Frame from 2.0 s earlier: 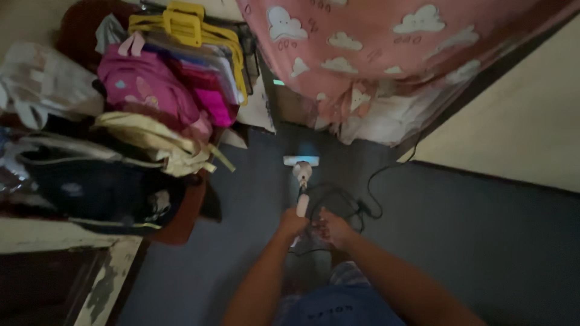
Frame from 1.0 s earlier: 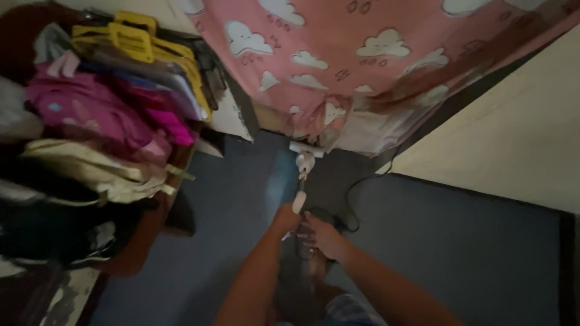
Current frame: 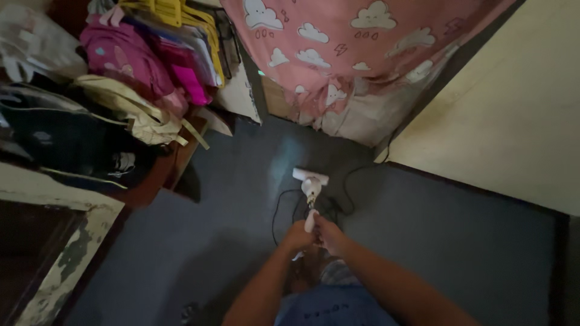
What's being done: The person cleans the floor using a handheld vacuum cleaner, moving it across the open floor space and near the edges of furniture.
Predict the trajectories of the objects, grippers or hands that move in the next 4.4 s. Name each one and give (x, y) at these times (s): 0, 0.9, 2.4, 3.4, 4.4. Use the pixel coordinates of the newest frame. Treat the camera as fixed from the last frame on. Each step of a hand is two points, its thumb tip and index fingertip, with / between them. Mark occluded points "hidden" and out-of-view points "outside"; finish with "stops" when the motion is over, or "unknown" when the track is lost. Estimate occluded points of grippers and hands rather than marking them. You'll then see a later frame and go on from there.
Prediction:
white corded stick vacuum cleaner: (311, 188) (352, 145) (371, 184) (383, 162) (385, 153)
left hand: (317, 234)/(317, 231) (348, 192)/(344, 195) (371, 231)/(368, 222) (385, 204)/(381, 209) (384, 197)/(380, 198)
right hand: (316, 214)/(307, 223) (361, 196)/(351, 204) (374, 213)/(368, 222) (380, 193)/(374, 204) (388, 186)/(377, 197)

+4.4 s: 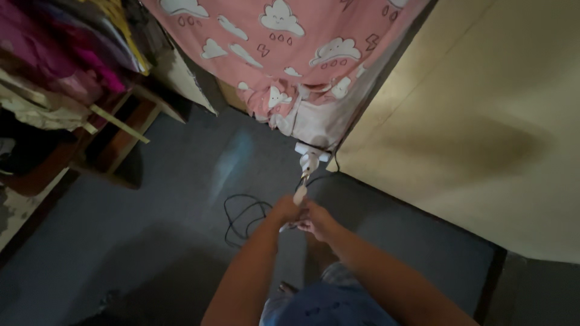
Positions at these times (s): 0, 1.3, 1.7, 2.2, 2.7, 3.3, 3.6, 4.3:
white corded stick vacuum cleaner: (309, 164) (306, 170) (311, 159) (296, 186) (299, 167) (297, 178) (296, 185) (295, 180)
left hand: (303, 208)/(300, 209) (302, 223)/(296, 220) (307, 208)/(305, 209) (290, 239)/(285, 237) (297, 221)/(292, 217) (297, 229)/(296, 229) (292, 231)/(287, 224) (293, 229)/(286, 222)
right hand: (306, 199)/(296, 208) (299, 216)/(292, 219) (306, 199)/(299, 204) (288, 225)/(288, 228) (294, 215)/(288, 213) (296, 209)/(288, 215) (288, 213)/(281, 217) (288, 217)/(283, 220)

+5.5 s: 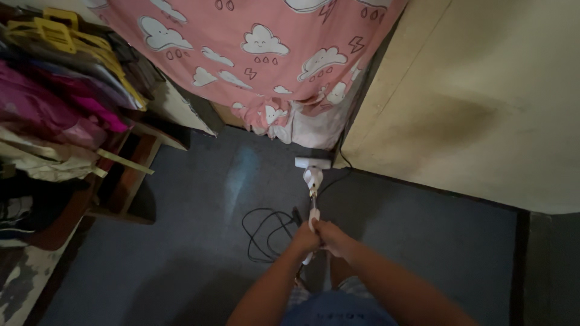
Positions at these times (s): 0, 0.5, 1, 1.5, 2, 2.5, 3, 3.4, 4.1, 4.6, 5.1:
white corded stick vacuum cleaner: (313, 178) (315, 167) (311, 192) (317, 166) (314, 181) (310, 175) (309, 166) (296, 198) (261, 186) (266, 148) (285, 177)
left hand: (321, 234)/(317, 231) (325, 225)/(323, 223) (318, 243)/(316, 240) (326, 221)/(320, 218) (326, 236)/(321, 231) (320, 233)/(313, 226) (313, 221)/(304, 215) (291, 247)/(283, 242) (282, 228)/(274, 230) (296, 186)/(287, 191) (314, 208)/(303, 215)
right hand: (316, 219)/(309, 229) (319, 210)/(312, 222) (308, 230)/(304, 237) (324, 216)/(317, 220) (311, 221)/(306, 230) (308, 222)/(304, 225) (314, 213)/(309, 216) (281, 232)/(281, 238) (276, 222)/(274, 223) (297, 184)/(300, 196) (298, 207)/(303, 214)

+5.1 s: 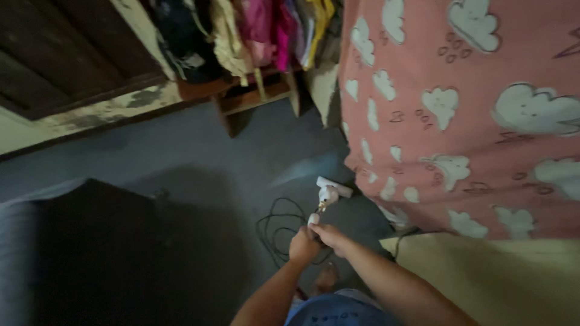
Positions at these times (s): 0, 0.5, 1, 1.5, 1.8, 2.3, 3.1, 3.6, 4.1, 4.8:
white corded stick vacuum cleaner: (328, 197) (301, 216) (315, 168) (318, 136) (312, 170) (314, 255) outside (342, 266) (359, 297) (379, 299)
left hand: (319, 239)/(308, 234) (305, 247)/(295, 248) (329, 216)/(322, 217) (327, 188)/(321, 184) (318, 223)/(310, 219) (328, 318)/(318, 308) outside outside/(359, 323) outside outside
right hand: (311, 225)/(309, 233) (294, 243)/(296, 250) (326, 214)/(325, 229) (353, 195)/(352, 213) (343, 217)/(345, 228) (326, 278)/(326, 283) (337, 317)/(339, 311) (354, 303)/(351, 314) outside outside

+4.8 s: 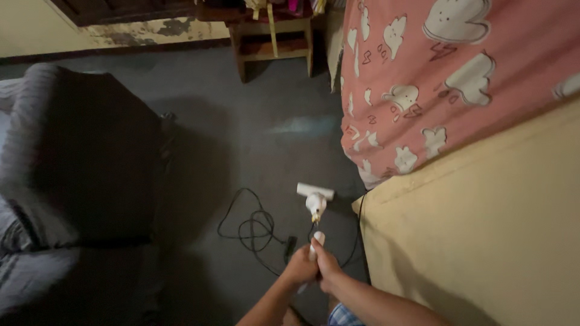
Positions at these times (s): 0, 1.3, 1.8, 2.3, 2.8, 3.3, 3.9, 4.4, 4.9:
white corded stick vacuum cleaner: (315, 205) (330, 203) (331, 196) (333, 146) (322, 151) (292, 196) (217, 273) (211, 267) (200, 203)
left hand: (320, 257)/(322, 253) (346, 241)/(348, 247) (337, 240)/(348, 241) (341, 188)/(342, 191) (320, 182)/(315, 187) (285, 234)/(281, 235) (219, 325)/(219, 324) outside/(224, 323) (239, 239)/(236, 239)
right hand: (316, 240)/(307, 247) (345, 228)/(335, 245) (343, 229)/(333, 238) (346, 188)/(340, 192) (333, 198)/(326, 208) (291, 219)/(286, 228) (223, 295)/(226, 303) (228, 298)/(232, 290) (252, 242)/(255, 247)

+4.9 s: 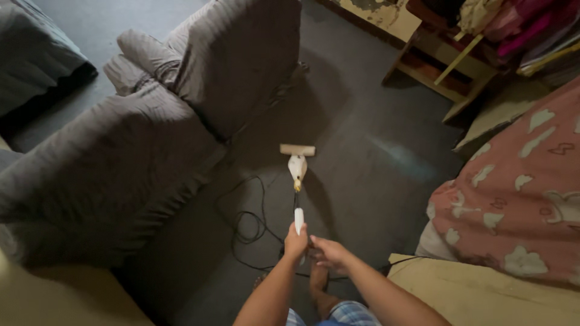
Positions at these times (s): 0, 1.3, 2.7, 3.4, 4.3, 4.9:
white corded stick vacuum cleaner: (297, 169) (308, 161) (302, 149) (308, 111) (284, 186) (340, 135)
left hand: (304, 223)/(298, 220) (330, 207)/(324, 210) (303, 195)/(297, 191) (304, 167)/(302, 159) (284, 225)/(284, 219) (335, 184)/(333, 179)
right hand: (313, 237)/(308, 241) (361, 215)/(356, 223) (296, 193)/(290, 202) (330, 181)/(326, 186) (284, 202)/(278, 212) (335, 176)/(322, 185)

